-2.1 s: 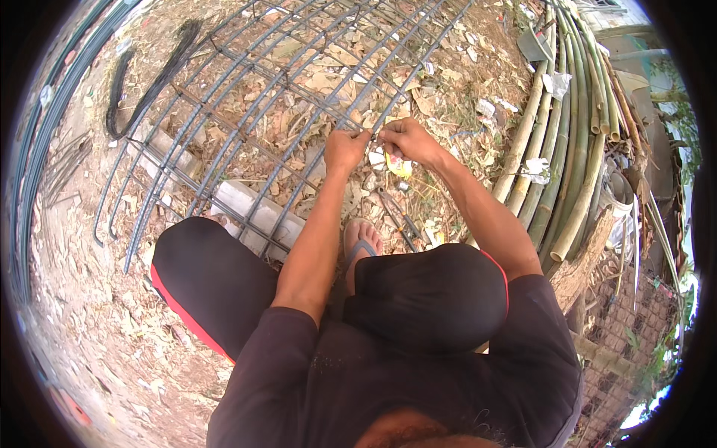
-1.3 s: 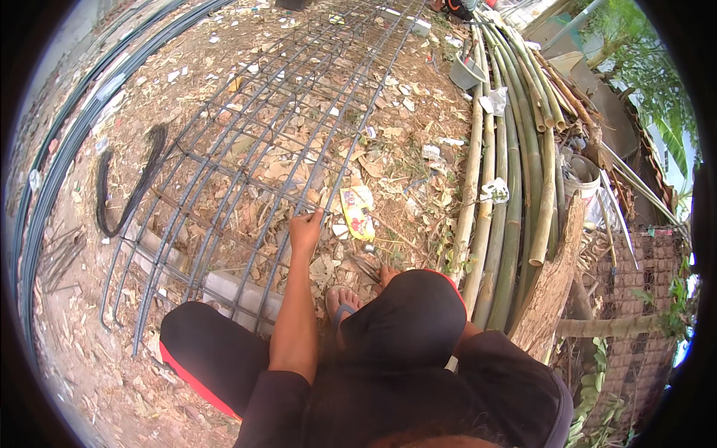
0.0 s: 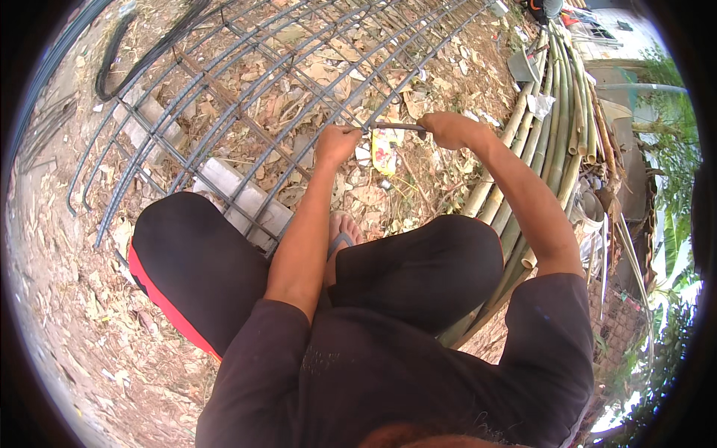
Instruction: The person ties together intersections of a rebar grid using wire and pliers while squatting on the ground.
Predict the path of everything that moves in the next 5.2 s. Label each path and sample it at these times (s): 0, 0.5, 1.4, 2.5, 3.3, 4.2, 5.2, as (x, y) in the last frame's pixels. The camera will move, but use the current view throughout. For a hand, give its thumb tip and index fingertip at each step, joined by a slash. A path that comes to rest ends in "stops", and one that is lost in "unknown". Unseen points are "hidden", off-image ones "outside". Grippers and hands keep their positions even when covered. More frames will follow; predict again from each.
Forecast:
metal pliers: (403, 127) (400, 133) (396, 137) (390, 118) (399, 132) (383, 148) (385, 136)
left hand: (358, 133)/(356, 131) (360, 132)/(358, 131) (359, 134)/(357, 131) (361, 134)/(358, 130) (355, 136)/(352, 132) (344, 134)/(338, 127) (352, 142)/(346, 135)
right hand: (440, 134)/(425, 133) (422, 143)/(422, 131) (419, 157)/(427, 136) (420, 116)/(413, 104) (407, 137)/(425, 146) (397, 174)/(407, 150) (406, 157)/(418, 152)

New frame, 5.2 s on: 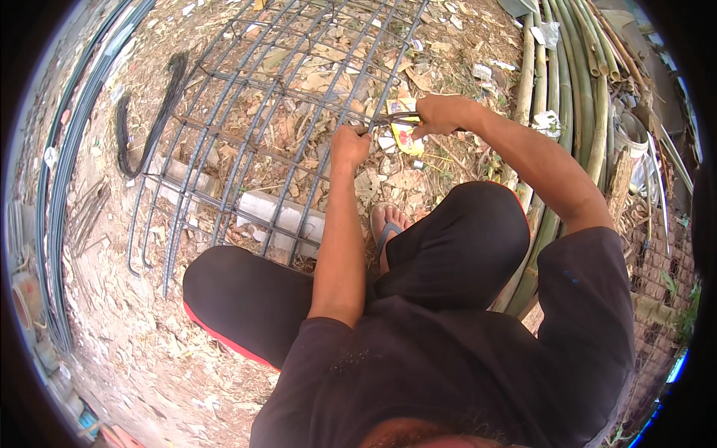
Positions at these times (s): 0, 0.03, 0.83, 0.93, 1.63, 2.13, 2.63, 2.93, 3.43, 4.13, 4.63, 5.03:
metal pliers: (403, 119) (407, 120) (408, 124) (407, 121) (444, 139) (429, 141) stops
thin tie wire: hidden hidden hidden hidden hidden (372, 93) (366, 92) (364, 120) (361, 158) (357, 198) (347, 190) (354, 193)
left hand: (372, 135)/(366, 130) (374, 135)/(367, 129) (363, 137)/(358, 130) (362, 136)/(357, 130) (355, 137)/(348, 133) (347, 93)/(339, 88) (341, 134)/(331, 141) (362, 175)/(351, 184) (366, 183)/(362, 185) (338, 189)/(337, 190) (340, 190)/(332, 189) (344, 183)/(335, 186)
right hand: (428, 134)/(438, 124) (429, 140)/(441, 131) (421, 132)/(425, 116) (418, 131)/(423, 128) (451, 140)/(445, 142) (416, 96)/(400, 92) (409, 74)/(397, 77) (480, 183)/(470, 175) (471, 258)/(464, 252) (376, 209)/(372, 203) (355, 199)/(354, 198) (366, 203)/(366, 199)

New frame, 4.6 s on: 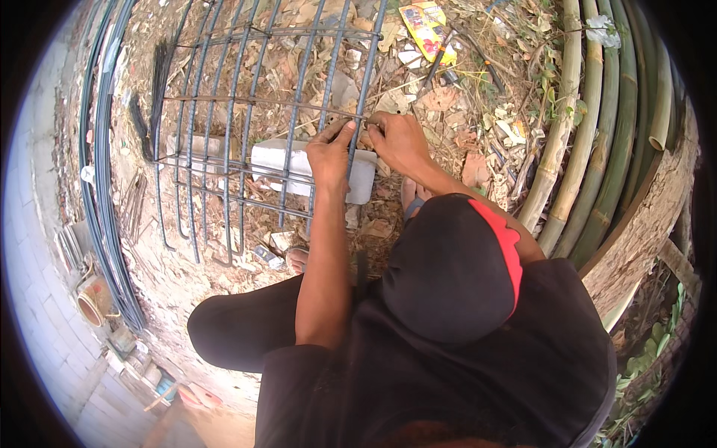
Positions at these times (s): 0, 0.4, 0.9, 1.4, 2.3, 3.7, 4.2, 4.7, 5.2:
thin tie wire: (363, 121) (372, 124) (349, 101) (396, 90) (333, 77) (374, 98) (387, 93) (367, 121) (362, 111)
left hand: (354, 123)/(348, 123) (357, 114)/(351, 118) (366, 110)/(355, 116) (367, 107)/(356, 114) (365, 111)/(353, 113) (363, 109)/(354, 116) (359, 112)/(349, 121) (364, 130)/(359, 121) (361, 121)/(361, 112)
right hand: (372, 131)/(374, 128) (385, 133)/(387, 128) (356, 86)/(356, 83) (444, 92)/(441, 89) (316, 49)/(310, 49) (385, 79)/(387, 77) (475, 144)/(476, 127) (371, 126)/(386, 126) (364, 109)/(382, 108)

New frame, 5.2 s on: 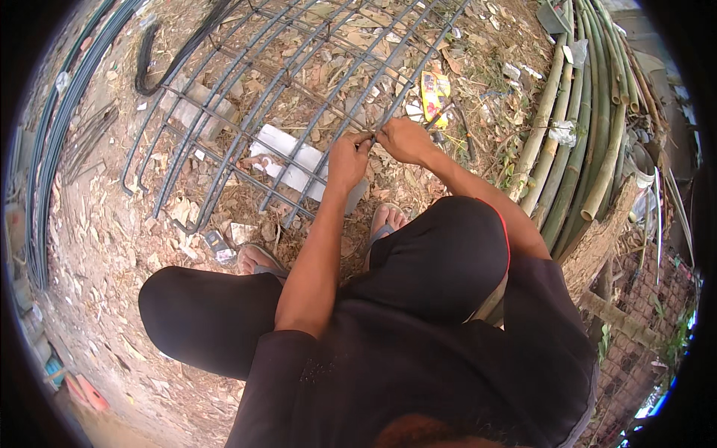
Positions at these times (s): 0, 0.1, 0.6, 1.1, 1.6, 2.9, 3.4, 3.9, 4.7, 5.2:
metal pliers: (459, 121) (459, 121) (459, 121) (459, 121) (450, 122) (456, 134) (423, 123) (414, 127) (416, 148) (417, 141)
thin tie wire: (373, 137) (380, 137) (385, 124) (402, 143) hidden hidden hidden hidden hidden hidden
left hand: (370, 144)/(371, 137) (380, 141)/(376, 139) (389, 143)/(382, 143) (391, 147)/(377, 140) (382, 148)/(367, 142) (384, 157)/(382, 150) (386, 157)/(387, 146) (385, 157)/(386, 145) (383, 147)/(376, 152) (383, 145)/(375, 152)
right hand: (377, 135)/(386, 141) (386, 136)/(392, 147) (399, 122)/(401, 118) (445, 91)/(440, 103) (462, 137)/(471, 136) (492, 144)/(483, 132) (460, 122)/(443, 100) (443, 125)/(450, 111) (429, 162)/(439, 155) (450, 157)/(443, 135)

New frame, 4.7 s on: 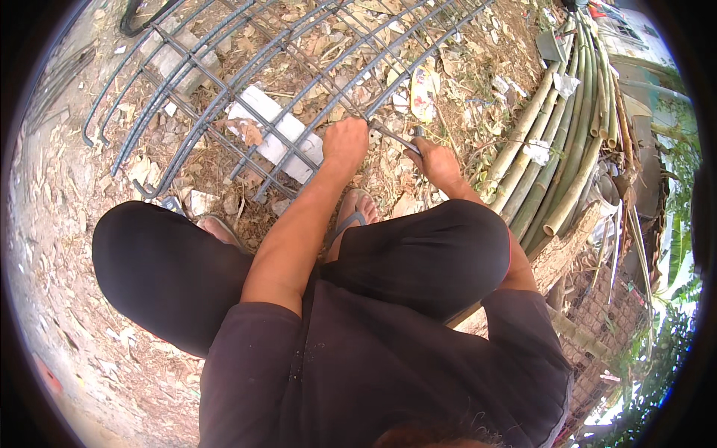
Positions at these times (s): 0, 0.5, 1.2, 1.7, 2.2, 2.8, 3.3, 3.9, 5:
metal pliers: (397, 138) (402, 131) (396, 141) (407, 130) (399, 139) (399, 127) (405, 118) (411, 121) (419, 144)
left hand: (364, 130)/(355, 135) (363, 129)/(353, 134) (359, 129)/(352, 135) (357, 128)/(353, 132) (361, 130)/(355, 133) (360, 94)/(338, 86) (351, 79)/(338, 73) (348, 75)/(340, 71) (394, 131)/(380, 127)
right hand: (408, 153)/(418, 148) (432, 152)/(429, 130) (405, 158)/(415, 152) (430, 150)/(427, 130) (409, 154)/(419, 148) (430, 138)/(439, 130) (435, 132)/(433, 107) (436, 140)/(437, 114) (428, 161)/(417, 156)

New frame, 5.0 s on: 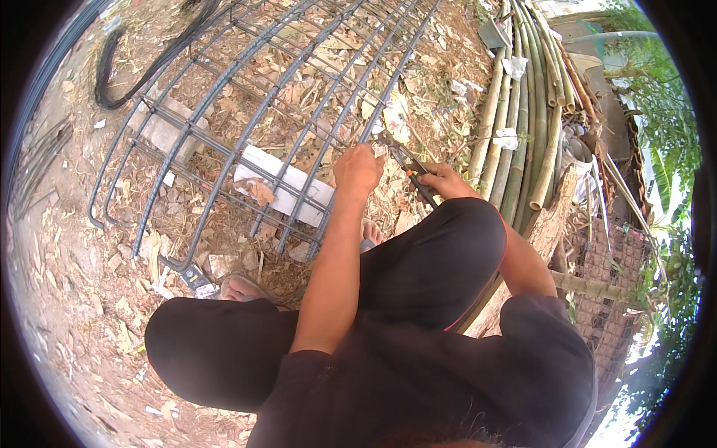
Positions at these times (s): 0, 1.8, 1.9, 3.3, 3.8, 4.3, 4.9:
thin tie wire: hidden hidden hidden (315, 254) (317, 257) (340, 267) (314, 261)
left hand: (386, 161)/(371, 160) (327, 234)/(317, 219) (319, 236)/(310, 225) (305, 245)/(294, 253) (311, 248)/(295, 259) (336, 258)/(326, 264) (302, 250)/(292, 249)
right hand: (421, 180)/(410, 178) (454, 225)/(446, 220) (451, 232)/(443, 226) (331, 258)/(329, 257) (326, 255)/(323, 257) (350, 262)/(345, 264) (326, 256)/(319, 258)

